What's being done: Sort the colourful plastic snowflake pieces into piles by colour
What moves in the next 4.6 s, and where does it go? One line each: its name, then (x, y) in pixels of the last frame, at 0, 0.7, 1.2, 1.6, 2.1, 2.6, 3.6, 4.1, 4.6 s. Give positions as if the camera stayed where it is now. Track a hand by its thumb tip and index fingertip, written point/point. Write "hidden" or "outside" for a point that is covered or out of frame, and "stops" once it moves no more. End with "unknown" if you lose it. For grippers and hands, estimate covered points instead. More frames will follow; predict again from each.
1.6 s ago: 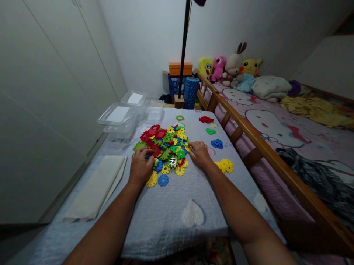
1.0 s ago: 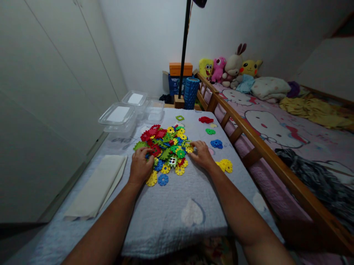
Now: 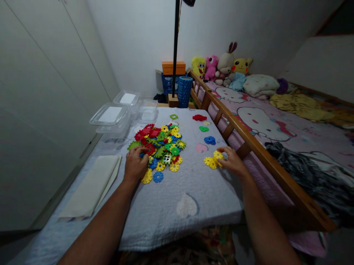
light green square frame piece: hidden hidden (182, 144) (182, 144) (180, 123) (178, 117) stops
green snowflake piece: hidden hidden hidden hidden hidden (173, 127) (172, 127) (173, 126) (195, 126)
right hand: (219, 159)/(216, 152) (210, 161)/(206, 154) (184, 149)/(182, 142) (184, 147)/(183, 144) (182, 127)/(183, 126) (181, 121)/(181, 118) (176, 128)/(173, 125) (176, 127)/(174, 126) (199, 126)/(197, 124)

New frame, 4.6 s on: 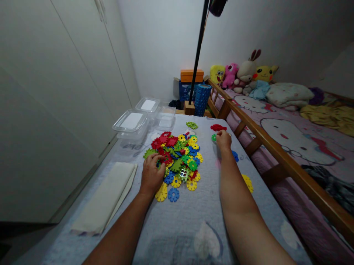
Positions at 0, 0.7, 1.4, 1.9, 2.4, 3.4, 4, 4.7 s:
green snowflake piece: (215, 138) (226, 142) stops
yellow snowflake piece: (194, 140) (194, 140) (195, 139) (201, 133) (228, 167) hidden (233, 176) (233, 176)
left hand: (163, 163)/(164, 159) (163, 163)/(165, 160) (163, 163)/(164, 160) (163, 163)/(165, 160) (163, 163)/(164, 160) (157, 166)/(163, 157) (157, 168)/(163, 156) (155, 166)/(159, 167)
right hand: (218, 137)/(216, 135) (208, 136)/(205, 134) (198, 142)/(196, 139) (203, 134)/(201, 132) (230, 164)/(228, 163) (208, 167)/(206, 166) (192, 169)/(192, 162) (197, 167)/(193, 161)

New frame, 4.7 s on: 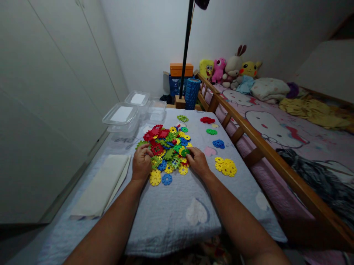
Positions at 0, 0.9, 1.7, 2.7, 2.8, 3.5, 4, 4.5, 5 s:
green snowflake piece: (186, 152) (201, 138) hidden (218, 132) stops
yellow snowflake piece: hidden (183, 151) (183, 151) (183, 151) (184, 151) (225, 156) (226, 164) hidden hidden
right hand: (187, 155)/(184, 150) (203, 139)/(203, 135) unknown

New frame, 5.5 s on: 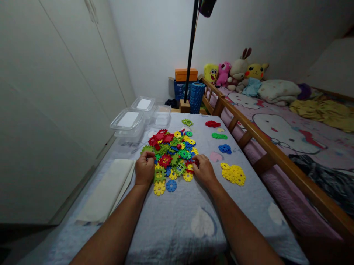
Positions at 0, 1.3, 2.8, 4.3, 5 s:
red square frame piece: (190, 166) (214, 124) (212, 124) (217, 125) (217, 125)
yellow snowflake piece: hidden hidden hidden (223, 161) (232, 170)
right hand: (195, 165)/(191, 161) (212, 126)/(213, 126) (211, 127)/(210, 124) (224, 158)/(223, 157) (233, 164)/(229, 163)

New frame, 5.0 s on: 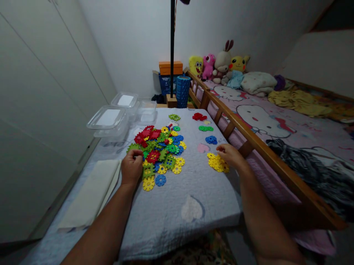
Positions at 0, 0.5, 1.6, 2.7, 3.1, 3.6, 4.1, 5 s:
blue snowflake piece: (180, 149) (181, 150) (210, 140) stops
yellow snowflake piece: hidden hidden (183, 146) (182, 147) (184, 147) (220, 156) (222, 158) hidden
right hand: (218, 153)/(215, 152) (182, 150)/(180, 144) (214, 140)/(213, 140) (183, 150)/(179, 145) (188, 148)/(187, 149) (220, 153)/(219, 153) (221, 157)/(217, 155) (183, 151)/(181, 146)

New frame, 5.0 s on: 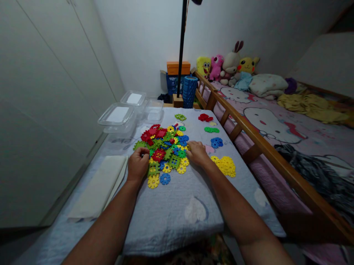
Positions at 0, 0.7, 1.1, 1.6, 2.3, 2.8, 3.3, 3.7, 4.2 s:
yellow snowflake piece: (188, 148) (196, 155) (225, 163) (223, 164) hidden hidden hidden hidden hidden
blue snowflake piece: hidden (185, 146) (185, 146) (185, 146) (185, 147) (191, 150) (224, 143) (223, 145) (222, 146)
right hand: (188, 151)/(186, 146) (198, 152)/(195, 153) (226, 159)/(223, 161) (223, 158)/(219, 157) (188, 153)/(182, 147) (190, 153)/(189, 151) (224, 144)/(224, 143) (223, 145)/(223, 144) (193, 142)/(188, 138)

